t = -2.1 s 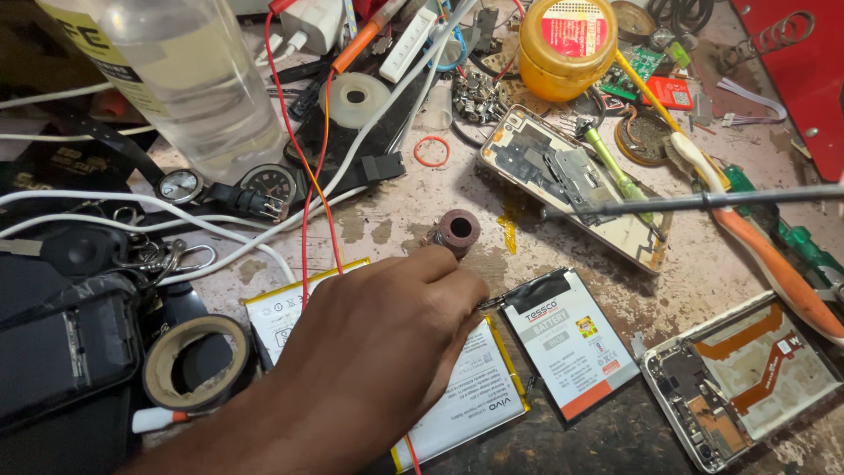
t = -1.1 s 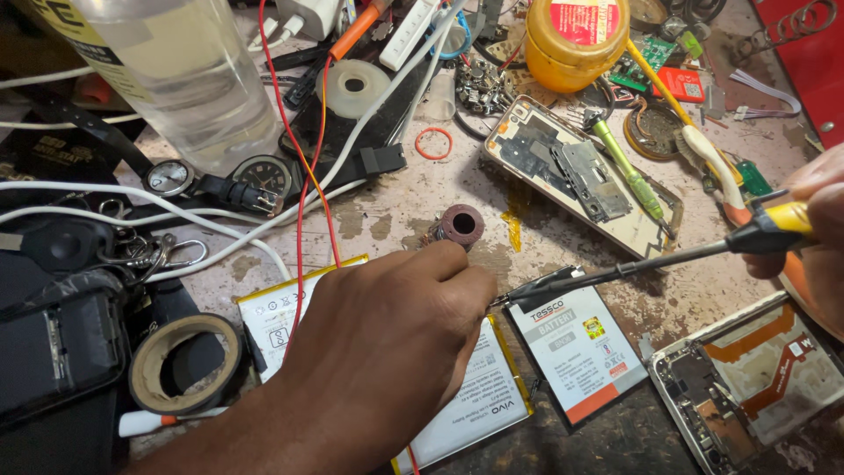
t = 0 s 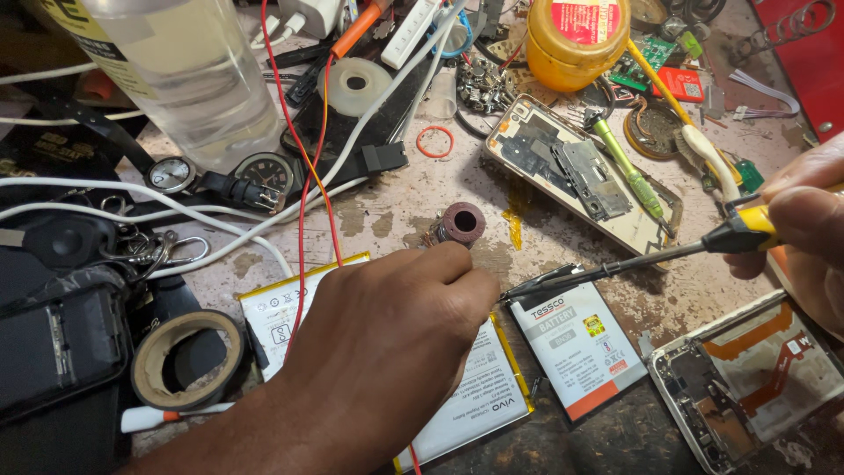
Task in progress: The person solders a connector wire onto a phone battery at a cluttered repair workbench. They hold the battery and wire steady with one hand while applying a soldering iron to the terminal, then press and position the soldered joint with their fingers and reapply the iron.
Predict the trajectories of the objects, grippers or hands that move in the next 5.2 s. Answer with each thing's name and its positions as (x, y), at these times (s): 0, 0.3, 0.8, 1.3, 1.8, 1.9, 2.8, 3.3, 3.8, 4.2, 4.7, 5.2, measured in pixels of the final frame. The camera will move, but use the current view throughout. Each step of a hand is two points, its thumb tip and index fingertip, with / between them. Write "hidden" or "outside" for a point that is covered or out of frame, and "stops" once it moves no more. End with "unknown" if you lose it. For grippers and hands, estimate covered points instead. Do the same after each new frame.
yellow-handled soldering iron: (725, 239) (723, 240) (718, 239) (759, 229) (748, 242) (744, 244) (725, 244) stops
left hand: (449, 311)/(459, 312) (449, 312)/(459, 313) (450, 313)/(461, 310) (452, 315)/(453, 311) (481, 320)/(470, 309) (481, 324)/(470, 309) (471, 317)/(463, 306) stops
right hand: (777, 206)/(748, 226) (781, 208)/(771, 215) (776, 210)/(773, 215) (807, 204)/(776, 231) (811, 218)/(784, 226) (809, 220)/(784, 224) (786, 211)/(780, 217) (790, 212)/(781, 218) (782, 211)/(768, 218) (787, 206)/(777, 215) (782, 214)/(772, 220) (783, 214)/(770, 222)

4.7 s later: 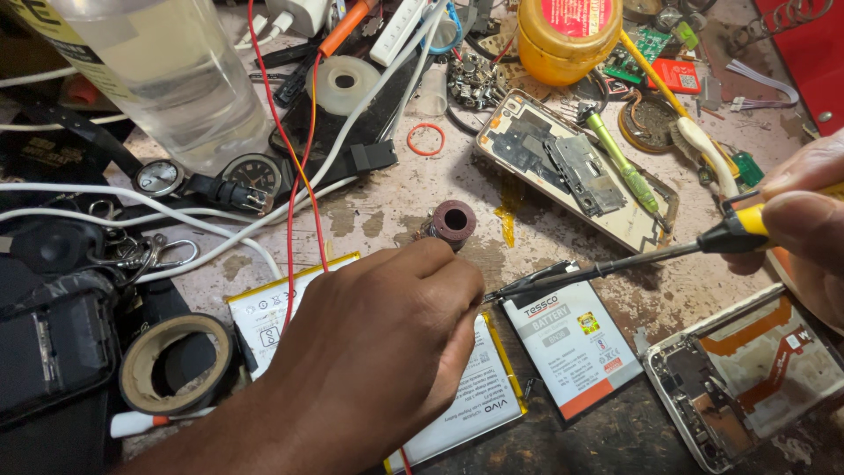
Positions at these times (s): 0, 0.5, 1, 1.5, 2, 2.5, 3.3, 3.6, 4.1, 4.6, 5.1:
yellow-handled soldering iron: (721, 237) (725, 235) (721, 237) (733, 234) (719, 237) (726, 236) (771, 224) (825, 215) (831, 215) (726, 245) (725, 238)
left hand: (465, 318)/(457, 311) (466, 321)/(455, 312) (466, 321)/(455, 312) (464, 321)/(453, 315) (466, 321)/(454, 316) (464, 317)/(454, 315) (464, 319)/(455, 315) (464, 317)/(455, 309) (458, 305)/(453, 289) (459, 300)/(454, 282) (460, 298)/(459, 278)
right hand: (779, 207)/(769, 212) (780, 206)/(768, 214) (775, 209)/(774, 214) (783, 199)/(768, 204) (779, 205)/(780, 207) (790, 207)/(781, 207) (797, 223)/(791, 213) (809, 248)/(805, 240) (813, 244)/(810, 238) (786, 215)/(784, 211) (780, 204)/(773, 208)

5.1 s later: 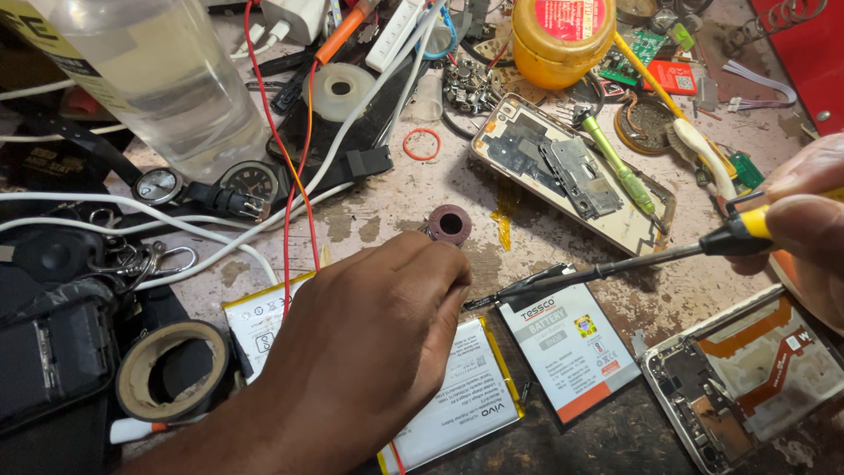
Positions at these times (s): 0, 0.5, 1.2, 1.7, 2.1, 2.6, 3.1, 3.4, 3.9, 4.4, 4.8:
yellow-handled soldering iron: (724, 240) (717, 242) (712, 245) (713, 245) (719, 244) (713, 245) (745, 236) (793, 205) (788, 205) (780, 209) (774, 211)
left hand: (457, 302)/(456, 282) (458, 301)/(453, 285) (455, 305)/(454, 288) (454, 307)/(452, 291) (453, 307)/(451, 291) (453, 308)/(451, 292) (463, 310)/(459, 290) (478, 341)/(492, 328) (481, 350)/(484, 327) (467, 351)/(468, 336) (477, 362)/(482, 337)
right hand: (778, 205)/(772, 210) (781, 218)/(785, 214) (776, 218)/(779, 215) (778, 214)/(781, 211) (786, 213)/(780, 204) (785, 222)/(788, 219) (799, 215)/(772, 213) (798, 226)/(776, 226) (780, 224)/(766, 224) (775, 209)/(764, 208) (770, 206)/(764, 205)

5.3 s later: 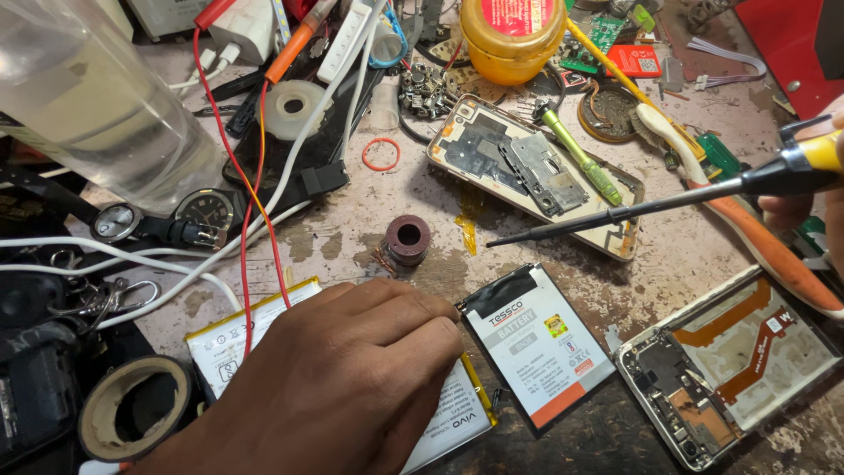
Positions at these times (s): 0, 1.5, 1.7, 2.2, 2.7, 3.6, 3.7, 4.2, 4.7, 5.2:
yellow-handled soldering iron: (765, 179) outside outside stops
Tessco phone battery with connector: (539, 346) (539, 346) (539, 346) (539, 346) (539, 346) (557, 301) (546, 296) (514, 288) (503, 276) (503, 279)
left hand: (436, 384)/(448, 355) (401, 294)/(403, 264) (389, 300)/(405, 262) (421, 316)/(427, 282) (435, 304)/(451, 284) (436, 281)/(444, 268) (440, 279)/(453, 281) (433, 324)/(447, 319) (446, 326)/(452, 330) (446, 325)/(452, 335)
right hand: (750, 181)/(748, 179) outside (750, 133)/outside (661, 422)/(650, 335) (633, 354)/(631, 319) (548, 365)/(594, 217) (552, 359)/(585, 207) (545, 358)/(542, 226) (512, 317)/(520, 272) (487, 340)/(482, 311)

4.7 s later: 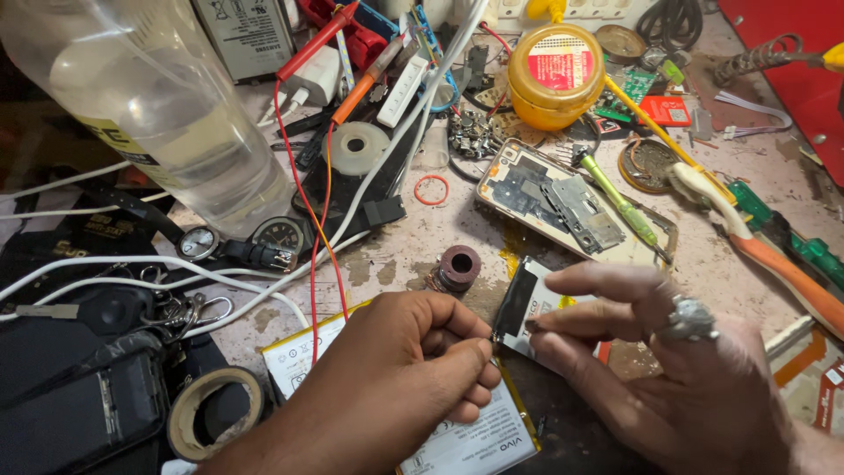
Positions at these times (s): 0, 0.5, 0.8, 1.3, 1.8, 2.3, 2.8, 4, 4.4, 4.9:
Tessco phone battery with connector: (547, 310) (547, 313) (547, 312) (545, 314) (548, 314) (546, 314) (546, 314) (547, 315) (547, 314) (552, 329)
right hand: (553, 349)/(562, 307) (529, 370)/(526, 342) (524, 367)/(529, 347) (523, 369)/(524, 350) (526, 366)/(525, 344) (525, 369)/(522, 342) (522, 366)/(519, 341) (522, 369)/(520, 346) (530, 359)/(524, 339) (580, 323)/(556, 287)

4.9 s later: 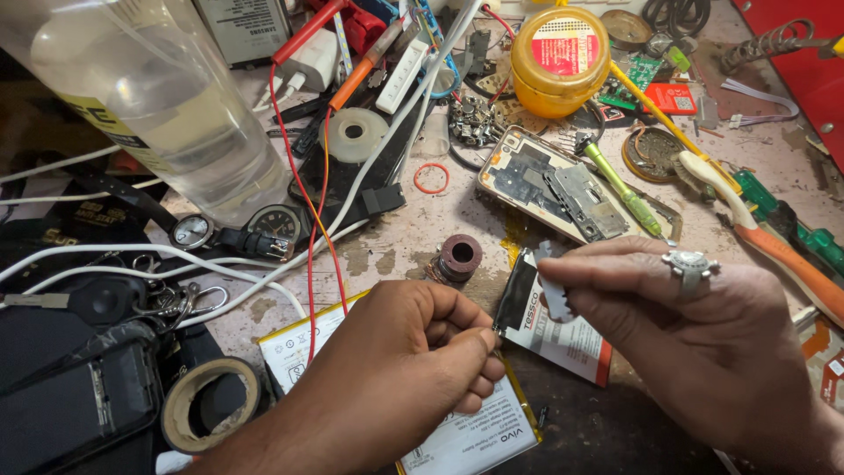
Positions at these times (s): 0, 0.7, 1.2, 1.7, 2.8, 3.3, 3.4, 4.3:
Tessco phone battery with connector: (553, 319) (550, 304) stops
razor blade: (553, 282) (512, 336) stops
right hand: (581, 313)/(557, 277) (534, 356)/(526, 330) (526, 363)/(527, 337) (522, 361)/(526, 338) stops

